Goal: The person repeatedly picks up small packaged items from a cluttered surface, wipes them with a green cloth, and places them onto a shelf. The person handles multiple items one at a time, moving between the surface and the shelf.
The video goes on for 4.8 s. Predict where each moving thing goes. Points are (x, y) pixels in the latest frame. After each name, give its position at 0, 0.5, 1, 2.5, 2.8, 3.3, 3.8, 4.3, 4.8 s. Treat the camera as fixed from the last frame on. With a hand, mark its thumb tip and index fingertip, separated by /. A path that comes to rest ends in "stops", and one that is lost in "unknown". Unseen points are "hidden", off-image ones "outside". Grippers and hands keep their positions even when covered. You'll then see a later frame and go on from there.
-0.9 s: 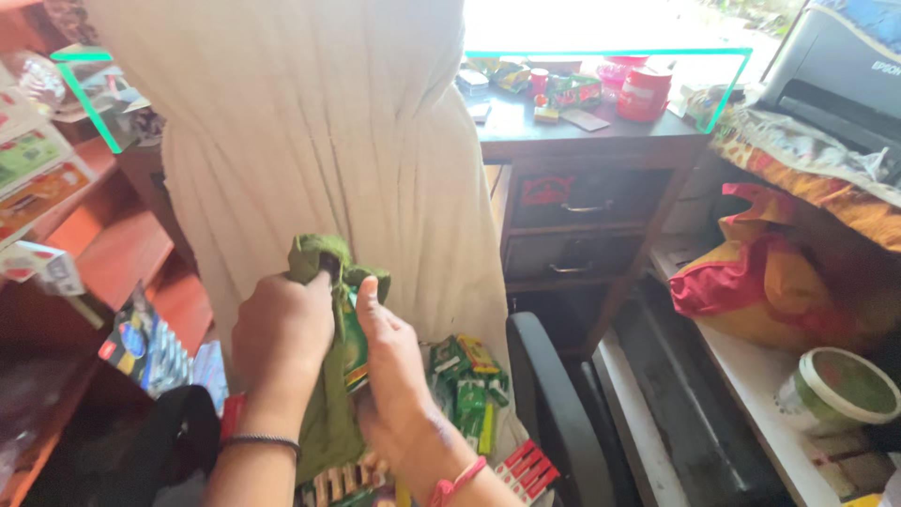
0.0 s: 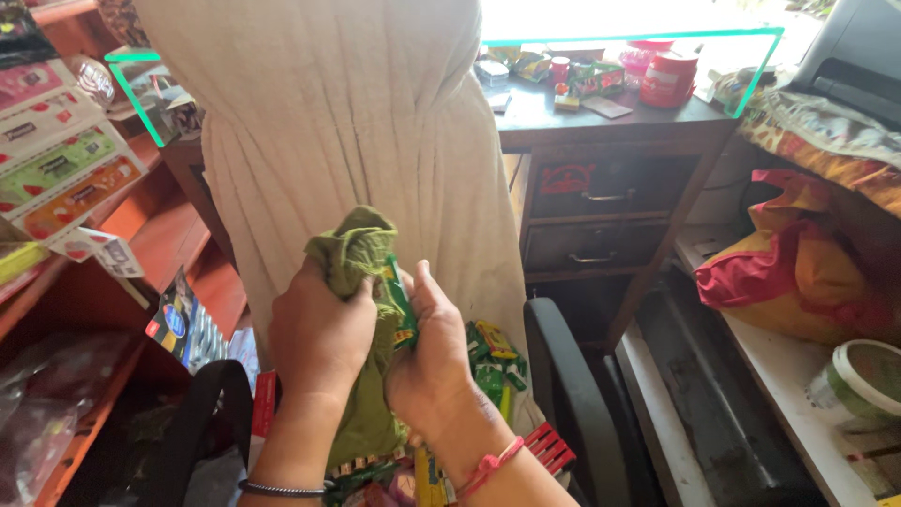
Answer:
green cloth: (363, 275) (338, 291) (368, 305) outside hidden hidden hidden hidden hidden
small green packet: (403, 310) (380, 328) hidden outside hidden hidden hidden hidden hidden
left hand: (372, 284)/(342, 265) (355, 300)/(314, 287) (399, 329)/(354, 275) outside unknown
right hand: (423, 267)/(369, 265) (385, 288)/(345, 289) (390, 286)/(362, 282) outside unknown

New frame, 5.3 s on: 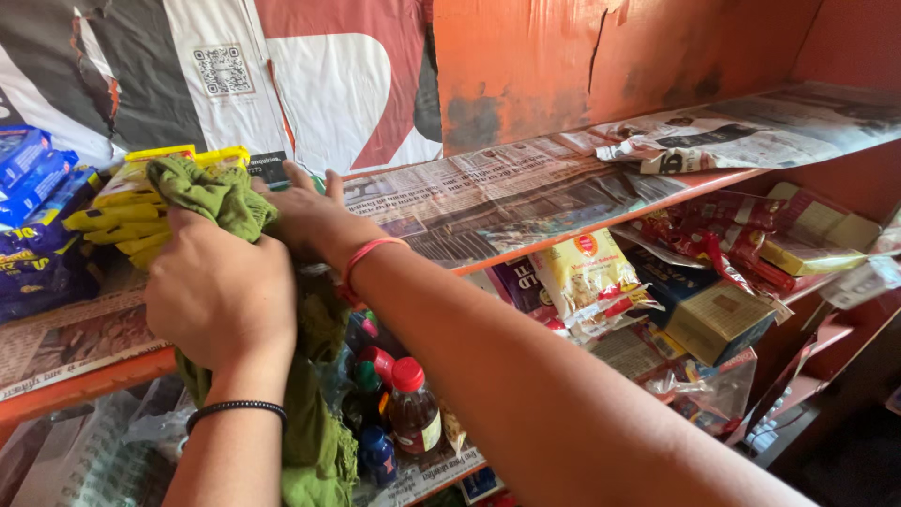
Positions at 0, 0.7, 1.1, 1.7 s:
green cloth: (228, 207) (375, 207) (654, 254) outside
left hand: (246, 228)/(208, 235) (376, 221)/(344, 211) (637, 258)/(618, 242) outside
right hand: (253, 241)/(233, 193) (406, 232)/(408, 159) (672, 282)/(693, 208) outside

